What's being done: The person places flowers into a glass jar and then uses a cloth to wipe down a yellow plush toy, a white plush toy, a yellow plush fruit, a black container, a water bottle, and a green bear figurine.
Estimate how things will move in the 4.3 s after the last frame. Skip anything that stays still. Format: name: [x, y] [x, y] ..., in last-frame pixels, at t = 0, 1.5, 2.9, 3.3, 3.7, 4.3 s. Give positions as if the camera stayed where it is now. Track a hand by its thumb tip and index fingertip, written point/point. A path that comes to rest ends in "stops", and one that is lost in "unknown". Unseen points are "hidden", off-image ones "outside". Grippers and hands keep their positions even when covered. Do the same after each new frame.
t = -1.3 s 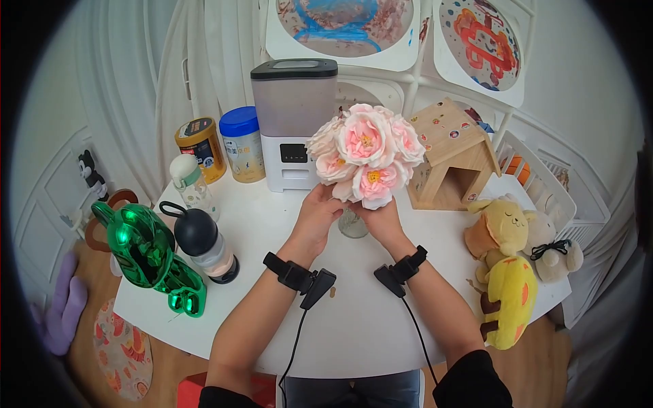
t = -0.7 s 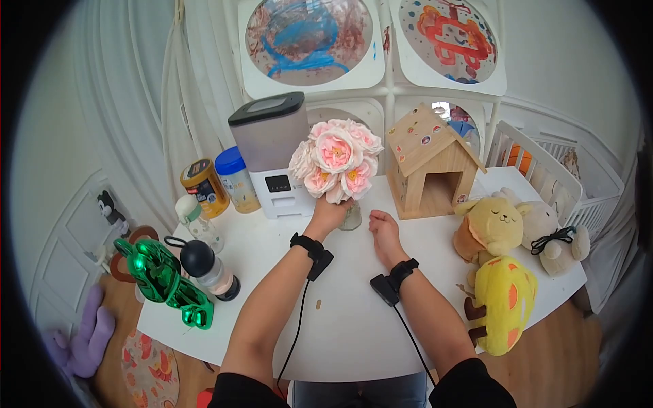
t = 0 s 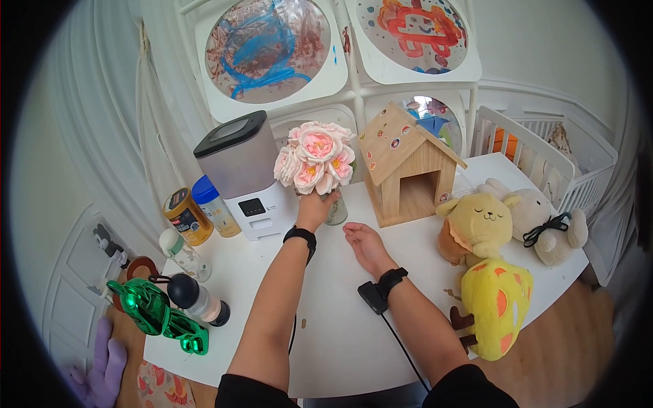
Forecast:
left hand: [339, 194]/[329, 181] [325, 321]/[320, 292] [292, 376]/[292, 367] [288, 375]/[289, 368] [160, 336]/[156, 330] [146, 312]/[145, 310]
right hand: [350, 235]/[346, 225] [350, 235]/[344, 227] [372, 364]/[360, 358] [372, 361]/[362, 353] [374, 355]/[365, 348] [377, 356]/[368, 349]

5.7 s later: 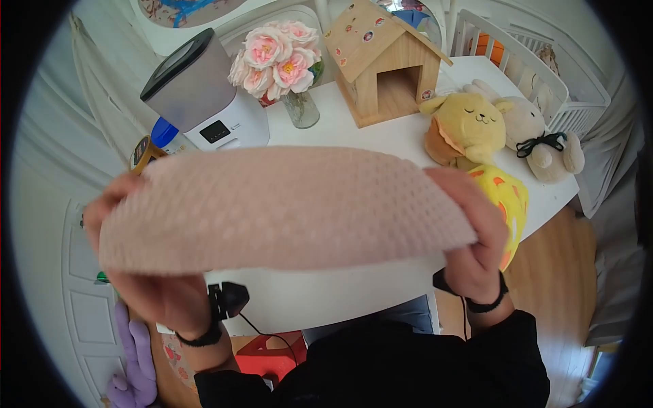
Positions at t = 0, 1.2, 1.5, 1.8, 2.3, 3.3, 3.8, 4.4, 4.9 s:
pink textured cloth: [286, 209] [377, 231] [368, 238] [378, 239] [385, 236] [365, 251] [367, 218] [298, 204] [291, 201]
yellow plush dog: [466, 131] [466, 131] [466, 131] [469, 130] [454, 130] [256, 219] [290, 197] hidden hidden
left hand: [98, 252]/[120, 203] [377, 265]/[388, 230] [467, 195]/[454, 166] [465, 114]/[431, 93] [442, 127]/[437, 129] [249, 248]/[223, 200] [277, 237]/[261, 160] [288, 225]/[284, 181] [308, 212]/[301, 166]
right hand: [432, 227]/[415, 191] [367, 298]/[370, 246] [369, 297]/[372, 251] [370, 295]/[376, 250] [371, 292]/[377, 249] [349, 327]/[321, 299] [476, 219]/[415, 167] [242, 206]/[245, 190] [267, 134]/[271, 157]

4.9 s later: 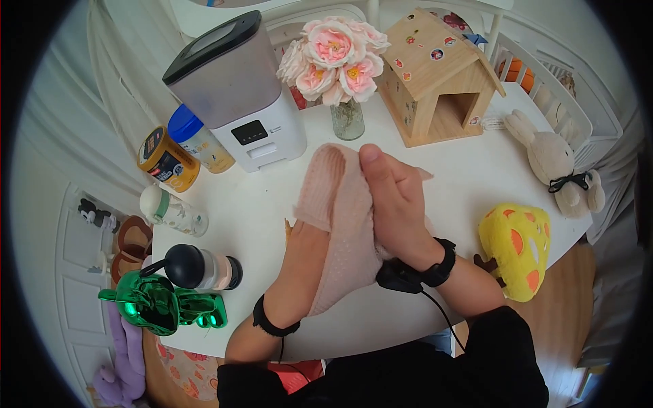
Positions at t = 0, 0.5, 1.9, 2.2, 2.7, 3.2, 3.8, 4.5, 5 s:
pink textured cloth: [347, 226] [396, 226] [346, 223] [315, 224] [310, 212] [299, 217] [289, 223] [294, 204] [299, 230]
yellow plush dog: hidden [352, 229] hidden hidden hidden hidden hidden [232, 216] [271, 221]
left hand: [380, 246]/[375, 193] [364, 249]/[352, 187] [350, 243]/[328, 182] [368, 223]/[336, 163] [328, 204]/[297, 150] [309, 206]/[277, 147] [276, 195]/[258, 145] [192, 191]/[216, 150] [247, 189]/[220, 164]
right hand: [359, 157]/[354, 183] [413, 141]/[415, 177] [340, 175]/[328, 165] [321, 259]/[307, 178] [309, 239]/[290, 193] [305, 247]/[296, 186] [307, 236]/[298, 184] [330, 232]/[310, 154] [350, 214]/[314, 171]

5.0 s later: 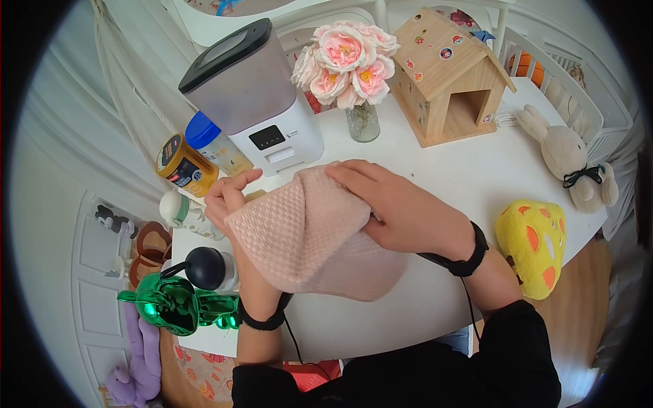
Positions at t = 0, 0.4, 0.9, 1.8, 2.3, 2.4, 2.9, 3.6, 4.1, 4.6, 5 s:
pink textured cloth: [318, 231] [327, 223] [333, 221] [336, 224] [340, 213] [344, 204] [463, 129] [307, 229] [341, 194] [316, 212] [365, 186]
yellow plush dog: [291, 222] hidden hidden [315, 228] [323, 235] [327, 234] [330, 222] [321, 225] [315, 226] [341, 249] [305, 201]
left hand: [267, 192]/[240, 168] [346, 256]/[335, 202] [330, 251]/[320, 194] [338, 253]/[348, 201] [332, 239]/[341, 205] [333, 240]/[340, 205] [338, 235]/[335, 192] [342, 245]/[326, 194] [337, 232]/[321, 186] [306, 225]/[291, 186] [309, 226]/[290, 170]
right hand: [368, 214]/[331, 173] [361, 193]/[351, 184] [376, 189]/[364, 182] [366, 212]/[364, 200] [369, 196]/[370, 188] [377, 185]/[379, 177] [501, 108]/[471, 88] [329, 233]/[325, 191] [343, 182]/[336, 166] [345, 200]/[336, 173] [392, 153]/[362, 142]

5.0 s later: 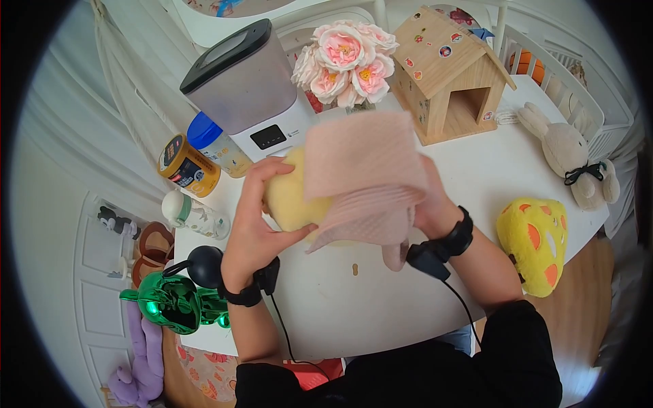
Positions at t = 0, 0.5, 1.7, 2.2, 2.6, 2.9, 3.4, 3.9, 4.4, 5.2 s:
pink textured cloth: [365, 184] [339, 231] [327, 224] [339, 202] [350, 225] [346, 222] [376, 194] [396, 191] [352, 212] [389, 121]
yellow plush dog: [306, 199] hidden hidden [343, 246] [349, 251] [352, 256] [356, 244] [353, 235] [354, 252] [334, 214]
left hand: [310, 224]/[291, 168] [331, 210]/[306, 158] [330, 207]/[298, 171] [333, 226]/[311, 170] [350, 265]/[344, 206] [364, 263]/[347, 206] [346, 274]/[359, 216] [341, 270]/[349, 209] [343, 278]/[351, 234] [314, 237]/[316, 191]
right hand: [392, 151]/[362, 140] [342, 244]/[326, 171] [331, 208]/[310, 179] [362, 154]/[347, 139] [346, 191]/[343, 171] [352, 178]/[352, 164] [364, 164]/[371, 117] [368, 173]/[354, 161] [358, 212]/[346, 171] [425, 108]/[404, 112]

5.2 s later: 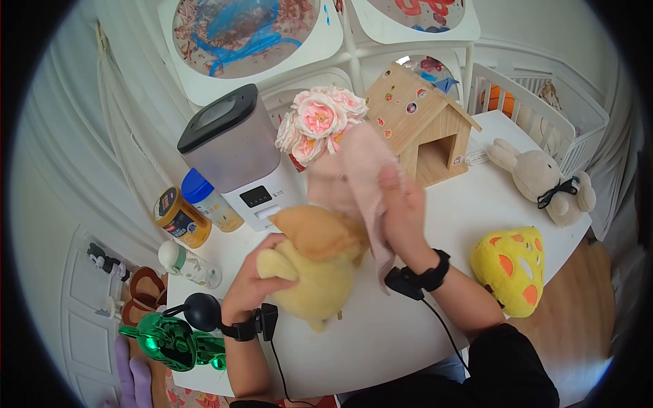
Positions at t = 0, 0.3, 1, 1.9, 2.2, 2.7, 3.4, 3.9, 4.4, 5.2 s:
pink textured cloth: [357, 184] [306, 216] [352, 223] [449, 186] [339, 287] [374, 254] [349, 293] [376, 272] [299, 295] [308, 238]
yellow plush dog: [314, 265] [316, 260] [327, 282] [319, 266] [340, 251] [339, 251] [346, 247] [330, 282] [344, 342] [357, 314]
left hand: [298, 285]/[298, 246] [258, 253]/[265, 227] [283, 292]/[278, 235] [349, 282]/[331, 242] [372, 300]/[356, 265] [369, 300]/[348, 260] [370, 296]/[346, 249] [366, 302]/[344, 257] [369, 304]/[349, 260] [357, 294]/[332, 242]
right hand: [386, 170]/[370, 174] [315, 262]/[304, 207] [352, 214]/[341, 203] [491, 177]/[452, 147] [312, 324]/[299, 298] [394, 187]/[359, 205] [310, 329]/[320, 312] [413, 170]/[354, 184] [313, 334]/[302, 313] [354, 285]/[329, 223]

